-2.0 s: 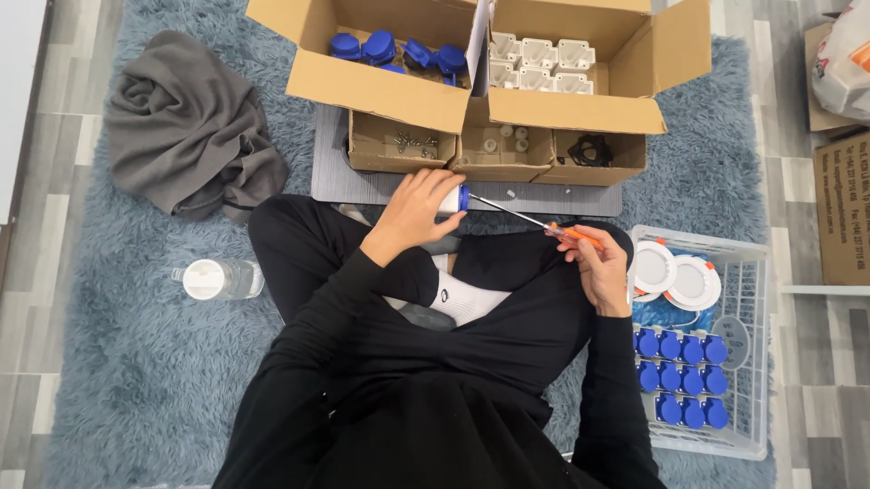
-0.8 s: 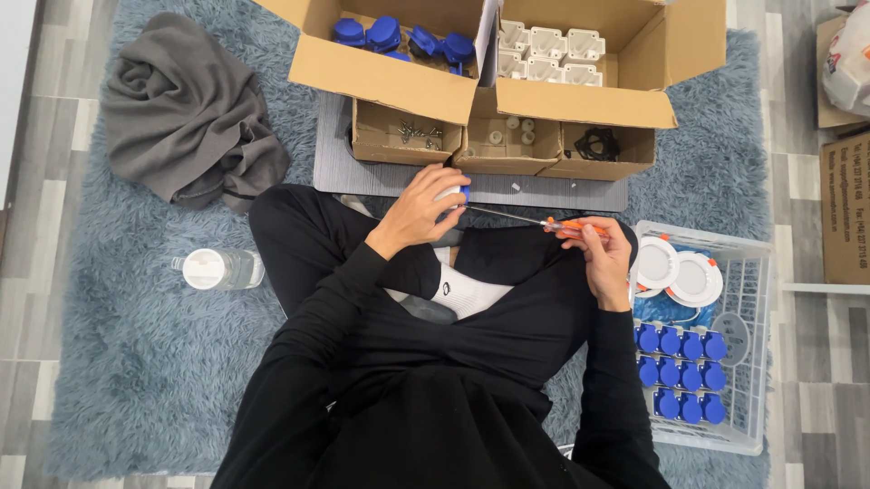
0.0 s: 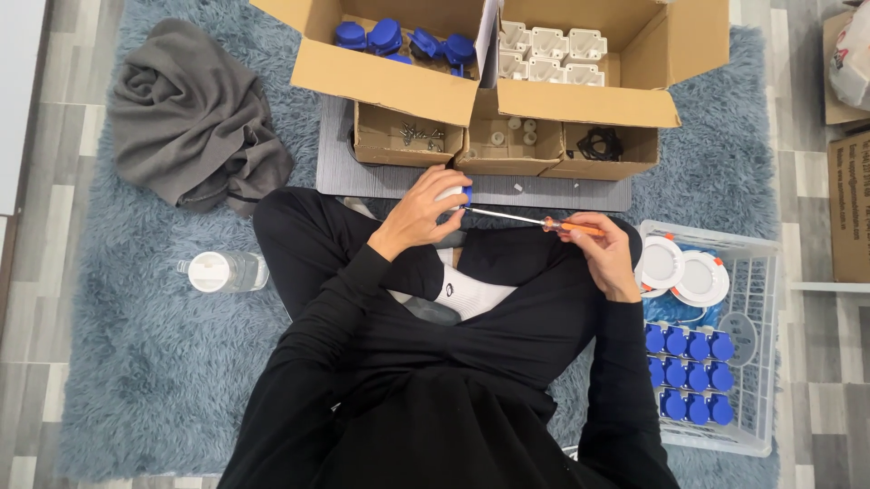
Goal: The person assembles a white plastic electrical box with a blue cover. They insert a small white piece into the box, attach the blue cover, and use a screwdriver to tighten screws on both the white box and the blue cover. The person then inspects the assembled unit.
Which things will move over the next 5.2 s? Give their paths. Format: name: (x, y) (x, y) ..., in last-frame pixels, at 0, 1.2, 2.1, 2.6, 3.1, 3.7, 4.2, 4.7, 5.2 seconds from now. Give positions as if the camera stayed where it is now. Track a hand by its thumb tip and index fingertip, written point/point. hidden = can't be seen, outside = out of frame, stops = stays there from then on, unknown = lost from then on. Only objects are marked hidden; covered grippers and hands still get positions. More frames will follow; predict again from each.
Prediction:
orange-handled screwdriver: (536, 221) (537, 222) (534, 227) (539, 230) (521, 283) (453, 360) stops
blue socket cover with black insert: (468, 196) (468, 196) (466, 197) (465, 191) (469, 204) (464, 197) (464, 191) (450, 187) (448, 190)
left hand: (465, 208)/(467, 200) (462, 209)/(467, 205) (461, 209)/(463, 205) (469, 205)/(477, 201) (423, 156)/(425, 156) (450, 221)/(475, 191) (453, 212)/(476, 185) (453, 203)/(469, 183) (456, 202)/(464, 190)
right hand: (573, 230)/(572, 218) (569, 231)/(575, 217) (578, 224)/(566, 225) (587, 233)/(574, 228) (567, 275)/(553, 274) (476, 358)/(469, 350) (472, 378)/(464, 363) stops

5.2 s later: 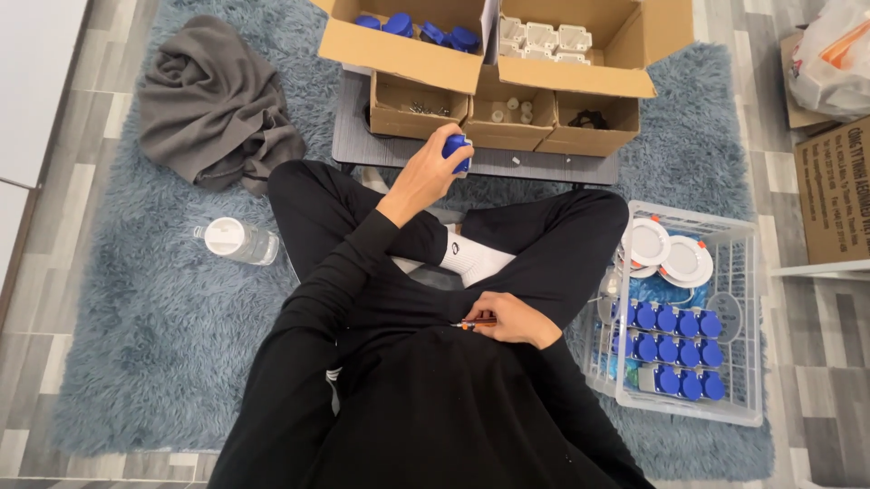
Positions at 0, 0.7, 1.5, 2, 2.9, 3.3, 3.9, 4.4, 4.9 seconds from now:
orange-handled screwdriver: (464, 323) (456, 319) (456, 319) (456, 319) (456, 319) (456, 319) (476, 300) (498, 270) (499, 275)
blue socket cover with black insert: (458, 151) (456, 225) (431, 239) (414, 249) (390, 178) (403, 192) (417, 236) (417, 240) (420, 247)
left hand: (463, 167)/(472, 151) (474, 246)/(464, 223) (455, 257)/(428, 237) (428, 272)/(409, 240) (417, 188)/(389, 153) (376, 180)/(419, 178) (395, 228)/(419, 216) (405, 236)/(420, 224) (417, 237)/(429, 236)
right hand: (476, 333)/(470, 321) (489, 265)/(486, 252) (529, 202)/(520, 203) (581, 139)/(577, 131) (532, 164)/(531, 150) (511, 239)/(510, 235) (497, 315)/(492, 305) (521, 294)/(525, 278) (524, 293)/(524, 277)

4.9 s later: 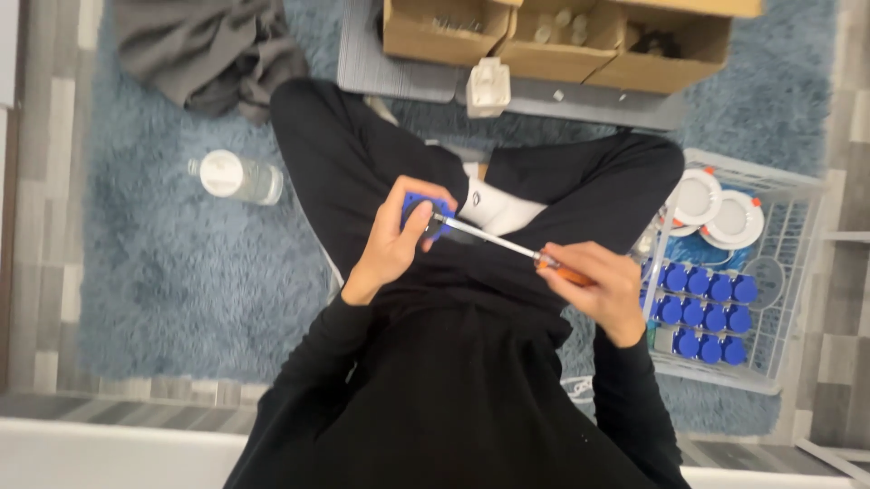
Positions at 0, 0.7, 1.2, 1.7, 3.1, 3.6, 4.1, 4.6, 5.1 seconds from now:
orange-handled screwdriver: (519, 250) (499, 250) (492, 254) (485, 255) (484, 240) (477, 244) stops
blue socket cover with black insert: (428, 215) (420, 213) (411, 218) (407, 216) (406, 199) stops
left hand: (425, 202)/(440, 199) (435, 202)/(438, 196) (433, 204)/(430, 216) (430, 197)/(427, 214) (428, 179)/(425, 196) (421, 174)/(417, 189) (423, 178)/(420, 198) stops
right hand: (546, 267)/(548, 250) (516, 269)/(517, 250) (506, 273)/(509, 256) (505, 271)/(498, 265) (501, 261)/(501, 247) (495, 262)/(493, 250) (499, 258)/(489, 257) (491, 257)/(495, 240) (488, 265)/(483, 259)

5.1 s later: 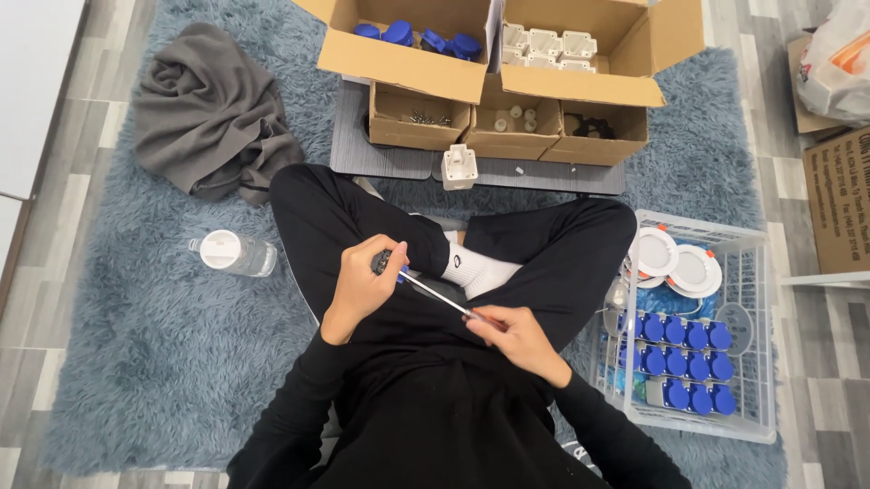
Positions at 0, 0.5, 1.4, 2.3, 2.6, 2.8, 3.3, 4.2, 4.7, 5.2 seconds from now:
blue socket cover with black insert: (387, 264) (390, 260) (389, 258) (382, 253) (378, 248) (383, 248) (391, 246) (385, 251) stops
left hand: (404, 243)/(405, 264) (405, 240)/(406, 262) (406, 238)/(405, 258) (398, 230)/(398, 250) (394, 224)/(394, 242) (403, 229)/(397, 246) (408, 223)/(403, 250) (396, 226)/(396, 253) stops
right hand: (470, 324)/(466, 319) (473, 317)/(474, 304) (476, 316)/(471, 311) (469, 317)/(467, 303) (468, 318)/(467, 303) (468, 315)/(470, 296) (470, 319)/(471, 305) (466, 316)/(455, 323) (465, 319)/(466, 304) (462, 318)/(464, 304)

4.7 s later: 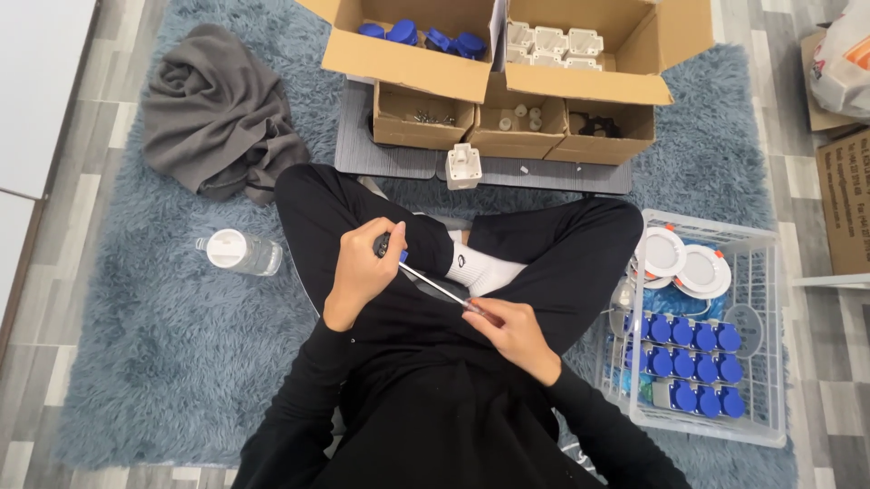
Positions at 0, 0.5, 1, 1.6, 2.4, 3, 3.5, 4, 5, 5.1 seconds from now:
orange-handled screwdriver: (451, 295) (453, 294) (457, 296) (458, 335) (458, 347) stops
blue socket cover with black insert: (389, 247) (388, 246) (387, 239) (410, 245) (455, 293) (461, 306) (467, 315) (458, 317) (459, 308) (460, 306)
left hand: (401, 224)/(401, 250) (402, 222)/(401, 249) (403, 220)/(399, 234) (434, 258)/(423, 222) (451, 266)/(475, 284) (449, 273)/(469, 301) (449, 288)/(462, 313) (448, 283)/(469, 303) (454, 279)/(476, 303) (454, 283)/(479, 299)
right hand: (469, 317)/(470, 303) (466, 316)/(468, 303) (480, 316)/(473, 311) (483, 333)/(484, 325) (439, 305)/(456, 264) (475, 337)/(470, 281) (508, 317)/(472, 298) (446, 355)/(460, 297) (441, 321)/(463, 282) (443, 319)/(464, 281)

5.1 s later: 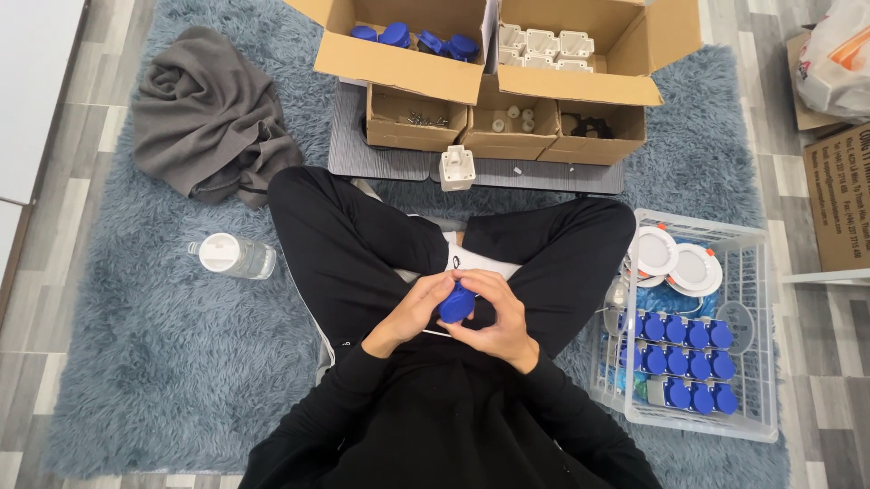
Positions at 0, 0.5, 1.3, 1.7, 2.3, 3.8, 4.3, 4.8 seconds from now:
blue socket cover with black insert: (457, 303) (464, 290) (459, 279) (462, 275) stops
left hand: (451, 280)/(476, 296) (456, 284)/(479, 273) (465, 300)/(469, 263) (464, 303)/(465, 252) (465, 294)/(465, 255) (458, 284)/(463, 257) (464, 298)/(465, 256) (452, 289)/(460, 259)
right hand: (441, 316)/(461, 278) (447, 306)/(473, 269) (458, 291)/(469, 253) (465, 287)/(471, 260) (471, 282)/(473, 252) (465, 288)/(469, 257) (468, 292)/(474, 259) (463, 296)/(471, 261)

